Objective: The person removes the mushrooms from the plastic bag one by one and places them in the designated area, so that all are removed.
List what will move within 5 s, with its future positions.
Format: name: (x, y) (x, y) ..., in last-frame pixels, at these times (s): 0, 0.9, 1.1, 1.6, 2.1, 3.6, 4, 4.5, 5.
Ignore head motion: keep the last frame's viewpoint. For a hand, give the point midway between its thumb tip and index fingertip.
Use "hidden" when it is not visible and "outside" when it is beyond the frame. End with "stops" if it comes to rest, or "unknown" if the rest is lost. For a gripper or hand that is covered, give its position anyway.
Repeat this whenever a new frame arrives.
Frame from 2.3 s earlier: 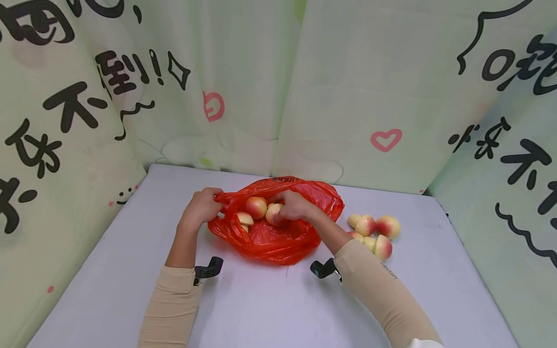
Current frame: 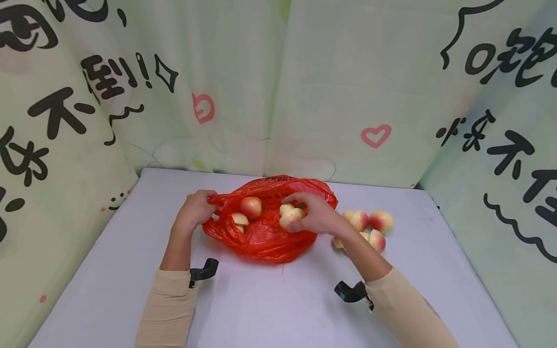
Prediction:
red and cream toy mushroom: (292, 217) (311, 221) (314, 222) (326, 224) (339, 226) (391, 234) (395, 236) (400, 241) (400, 246)
right hand: (292, 214) (312, 218) (315, 219) (327, 222) (340, 223) (388, 229) (393, 232) (399, 236) (398, 240)

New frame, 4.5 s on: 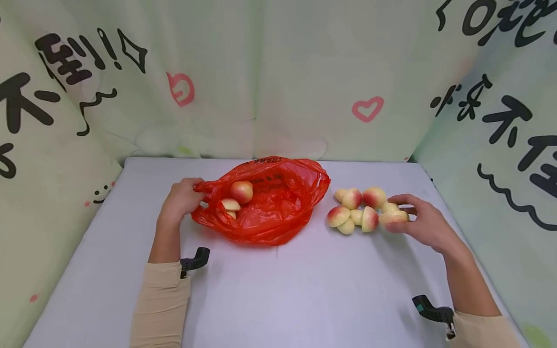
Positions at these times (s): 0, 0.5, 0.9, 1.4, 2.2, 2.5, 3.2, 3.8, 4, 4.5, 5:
right hand: (392, 212) (391, 216) (389, 220) (388, 221) (388, 218) (389, 214) (389, 213) (388, 211) (387, 210) (379, 200) (350, 194)

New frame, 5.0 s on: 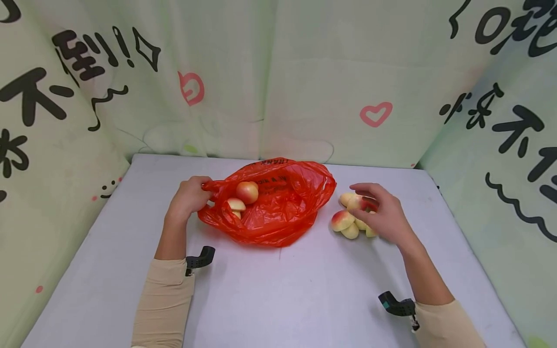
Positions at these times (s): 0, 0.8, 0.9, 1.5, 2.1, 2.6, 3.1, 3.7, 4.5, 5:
right hand: (356, 198) (308, 187) (303, 186) (281, 183) (265, 187) (258, 184) (255, 183) (250, 187) (252, 189) (257, 190)

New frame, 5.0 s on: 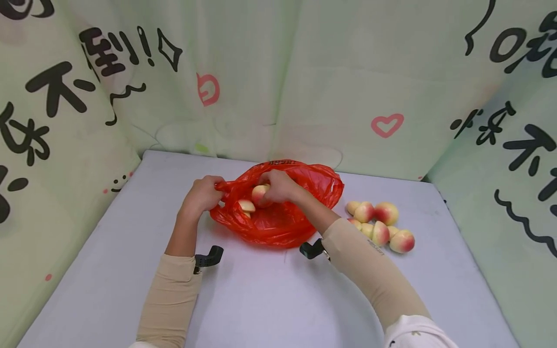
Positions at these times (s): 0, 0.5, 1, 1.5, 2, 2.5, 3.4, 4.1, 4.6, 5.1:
red and cream toy mushroom: (262, 195) (266, 197) (270, 198) (274, 199) (278, 203) (283, 206) (306, 220) (317, 232) (325, 241) (333, 252)
right hand: (265, 193) (270, 196) (275, 197) (279, 199) (283, 204) (288, 206) (309, 220) (320, 232) (327, 241) (334, 252)

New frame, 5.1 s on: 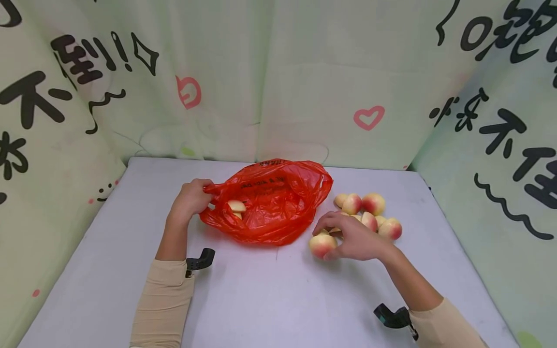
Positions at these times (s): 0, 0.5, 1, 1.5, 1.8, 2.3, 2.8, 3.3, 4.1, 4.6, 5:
red and cream toy mushroom: (323, 245) (334, 254) (342, 256) (350, 253) (351, 251) (349, 246) (348, 244) (347, 245) (341, 246) stops
right hand: (324, 244) (336, 252) (344, 254) (353, 251) (353, 248) (352, 245) (352, 242) (353, 239) (352, 233) (336, 224) (314, 216)

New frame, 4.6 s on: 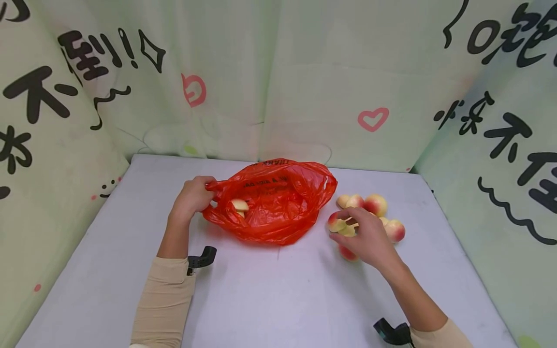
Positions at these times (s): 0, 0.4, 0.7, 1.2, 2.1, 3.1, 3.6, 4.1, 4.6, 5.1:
right hand: (339, 225) (318, 217) (304, 212) (284, 206) (262, 203) (248, 208) (244, 208) stops

